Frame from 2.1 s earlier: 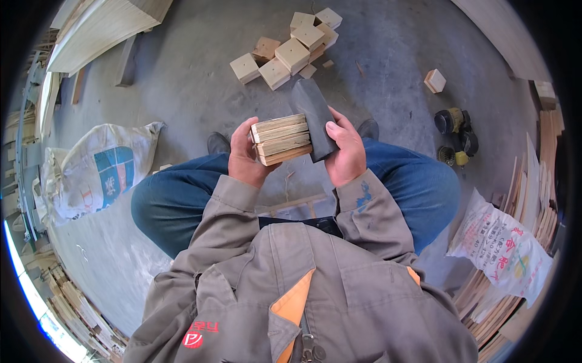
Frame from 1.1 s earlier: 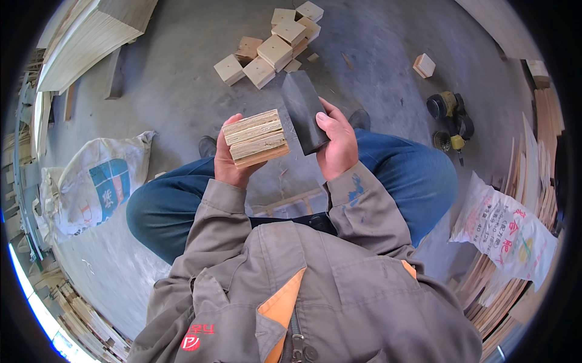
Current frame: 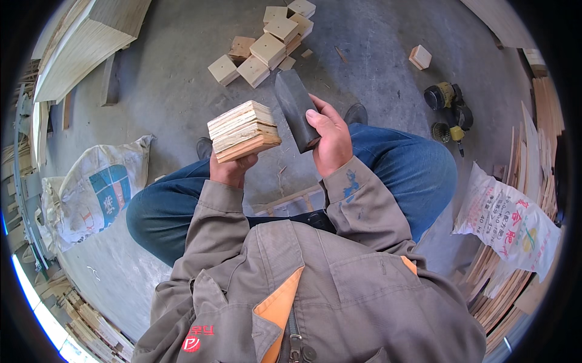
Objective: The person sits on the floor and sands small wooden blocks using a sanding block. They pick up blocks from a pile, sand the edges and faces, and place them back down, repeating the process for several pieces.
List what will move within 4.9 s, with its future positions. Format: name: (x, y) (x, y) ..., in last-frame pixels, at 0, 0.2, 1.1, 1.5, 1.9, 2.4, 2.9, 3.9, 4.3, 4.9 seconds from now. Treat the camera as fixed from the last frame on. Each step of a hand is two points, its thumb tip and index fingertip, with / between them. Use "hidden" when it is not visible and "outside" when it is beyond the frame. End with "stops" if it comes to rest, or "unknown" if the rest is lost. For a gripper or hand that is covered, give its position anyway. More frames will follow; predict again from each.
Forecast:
dark gray sanding block: (296, 111) (296, 111) (293, 112) (294, 115) (294, 117) (290, 119) (291, 121) stops
layered plywood block with tan face: (244, 132) (246, 132) (262, 136) (263, 137) (259, 136) (255, 135) (257, 141) stops
left hand: (256, 155)/(242, 126) (256, 154)/(235, 121) (264, 158)/(235, 118) (261, 158)/(235, 121) (264, 161)/(231, 122) (261, 160)/(224, 117) (263, 167)/(236, 120) stops
right hand: (312, 111)/(303, 96) (311, 111)/(303, 96) (306, 114)/(299, 98) (304, 114)/(297, 100) (302, 116)/(297, 103) (297, 118)/(294, 106) (297, 119)/(294, 106) (295, 121)/(293, 109) stops

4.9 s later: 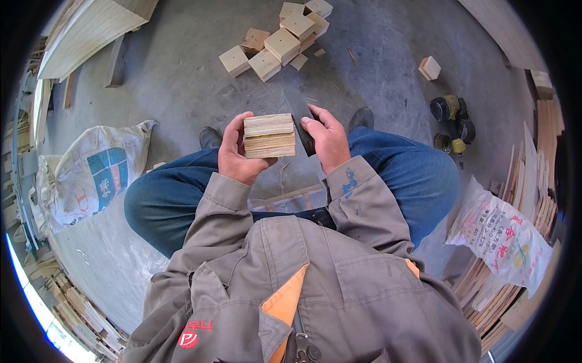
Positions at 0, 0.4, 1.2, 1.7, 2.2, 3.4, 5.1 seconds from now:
dark gray sanding block: (300, 121) (301, 116) (281, 119) (274, 123) (280, 118) (286, 113) (273, 108)
layered plywood block with tan face: (269, 136) (264, 133) (255, 138) (250, 143) (261, 149) (271, 149) (253, 147)
left hand: (270, 163)/(252, 114) (263, 160)/(244, 109) (231, 130)/(245, 121) (235, 125)/(244, 123) (249, 129)/(260, 128) (250, 130)/(267, 128) (213, 134)/(248, 116)
right hand: (306, 119)/(304, 106) (309, 116)/(306, 103) (287, 137)/(289, 109) (278, 145)/(283, 114) (285, 136)/(290, 107) (290, 131)/(297, 101) (280, 127)/(289, 91)

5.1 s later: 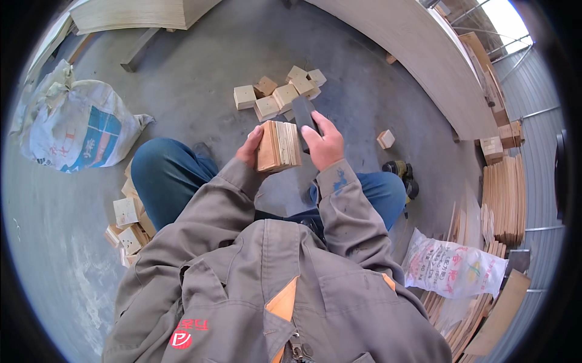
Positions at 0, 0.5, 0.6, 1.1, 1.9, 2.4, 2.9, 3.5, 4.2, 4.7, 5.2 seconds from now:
dark gray sanding block: (305, 122) (310, 143) (306, 144) (304, 153) (298, 154) (307, 149) (305, 145) (308, 142) (298, 141) (304, 145) (298, 147)
layered plywood block with tan face: (277, 146) (274, 139) (275, 140) (275, 145) (264, 139) (269, 138) (273, 142) (275, 144) (270, 148) (262, 138) (269, 142)
left hand: (256, 125)/(279, 126) (250, 121)/(274, 120) (251, 121)/(273, 121) (256, 130)/(265, 136) (250, 129)/(250, 130) (270, 147)/(262, 118) (272, 154)/(273, 125) (262, 145)/(275, 131) (263, 135)/(269, 135) (249, 124)/(258, 124) (253, 127)/(266, 128)
right hand: (306, 134)/(316, 115) (315, 149)/(316, 134) (310, 150)/(309, 135) (312, 157)/(307, 143) (305, 162)/(301, 145) (315, 158)/(312, 141) (309, 156)/(311, 139) (318, 145)/(312, 134) (300, 150)/(300, 138) (309, 153)/(308, 139) (307, 150)/(300, 139)

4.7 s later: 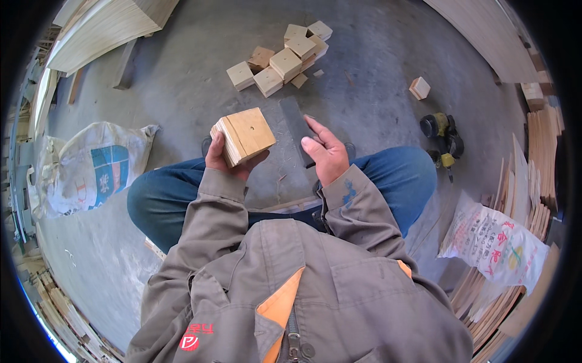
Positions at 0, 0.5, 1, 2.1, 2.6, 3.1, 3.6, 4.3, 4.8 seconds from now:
dark gray sanding block: (297, 132) (290, 136) (294, 129) (302, 129) (305, 128) (303, 132) (306, 131) (307, 138) (309, 138)
layered plywood block with tan face: (244, 137) (253, 140) (262, 146) (240, 132) (246, 133) (245, 125) (80, 194) (158, 241) (156, 243)
left hand: (217, 132)/(239, 118) (224, 133)/(249, 120) (232, 137)/(257, 127) (220, 127)/(230, 121) (248, 135)/(235, 116) (261, 144)/(222, 112) (89, 196)/(67, 190) (157, 245)/(145, 244) (164, 243)/(139, 238)
right hand: (304, 143)/(303, 122) (301, 139)/(293, 124) (306, 130)/(297, 117) (306, 135)/(306, 119) (309, 132)/(310, 118) (308, 133)/(309, 120) (312, 129)/(311, 118) (310, 136)/(312, 125) (311, 138)/(315, 126)

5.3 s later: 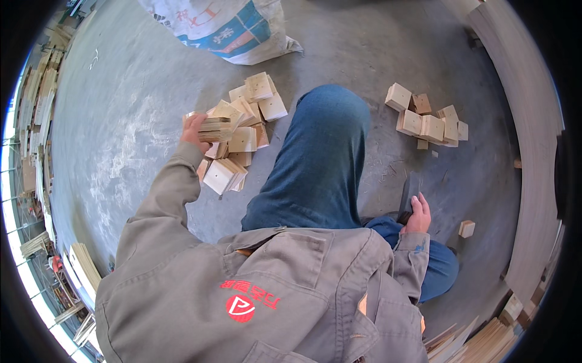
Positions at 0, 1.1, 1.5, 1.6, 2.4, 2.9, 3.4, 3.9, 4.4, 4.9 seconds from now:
dark gray sanding block: hidden (407, 196) (402, 194) (404, 196) (407, 199) (403, 199) (406, 195) (472, 220) (462, 220) (460, 215)
layered plywood block with tan face: (214, 129) (215, 127) (212, 122) (209, 121) (240, 90) (243, 95) hidden hidden hidden hidden
left hand: (210, 144)/(206, 116) (218, 132)/(195, 107) (220, 132)/(204, 106) (217, 131)/(200, 106) (247, 96)/(228, 75) (247, 102)/(232, 78) (233, 81)/(218, 64) (318, 30)/(312, 5) (386, 94)/(398, 73) (390, 104)/(401, 85)

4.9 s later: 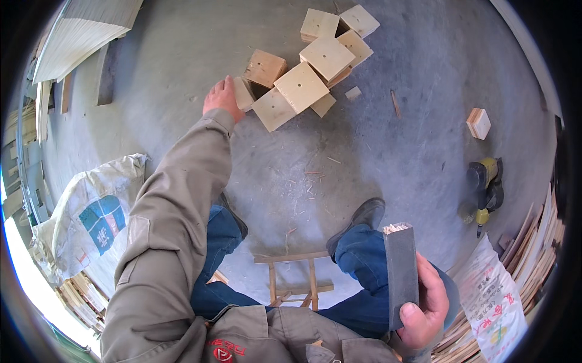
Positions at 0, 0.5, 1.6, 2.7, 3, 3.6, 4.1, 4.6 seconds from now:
dark gray sanding block: (402, 277) (401, 304) (341, 303) (336, 296) (346, 282) (344, 279) (356, 288) (354, 286)
layered plywood block with pale face: (240, 93) (215, 127) (228, 297) (294, 276) (301, 267) (295, 275) (299, 312) (298, 312)
left hand: (239, 112)/(228, 76) (218, 142)/(193, 112) (176, 300)/(233, 281) (264, 290)/(284, 263) (281, 283)/(285, 260) (275, 289)/(280, 267) (260, 314)/(280, 301) (256, 312)/(276, 301)
right hand: (413, 310)/(419, 255) (404, 331)/(422, 283) (351, 318)/(363, 289) (351, 307)/(346, 279) (360, 291)/(353, 264) (357, 285)/(350, 260) (371, 285)/(355, 259) (368, 282)/(351, 256)

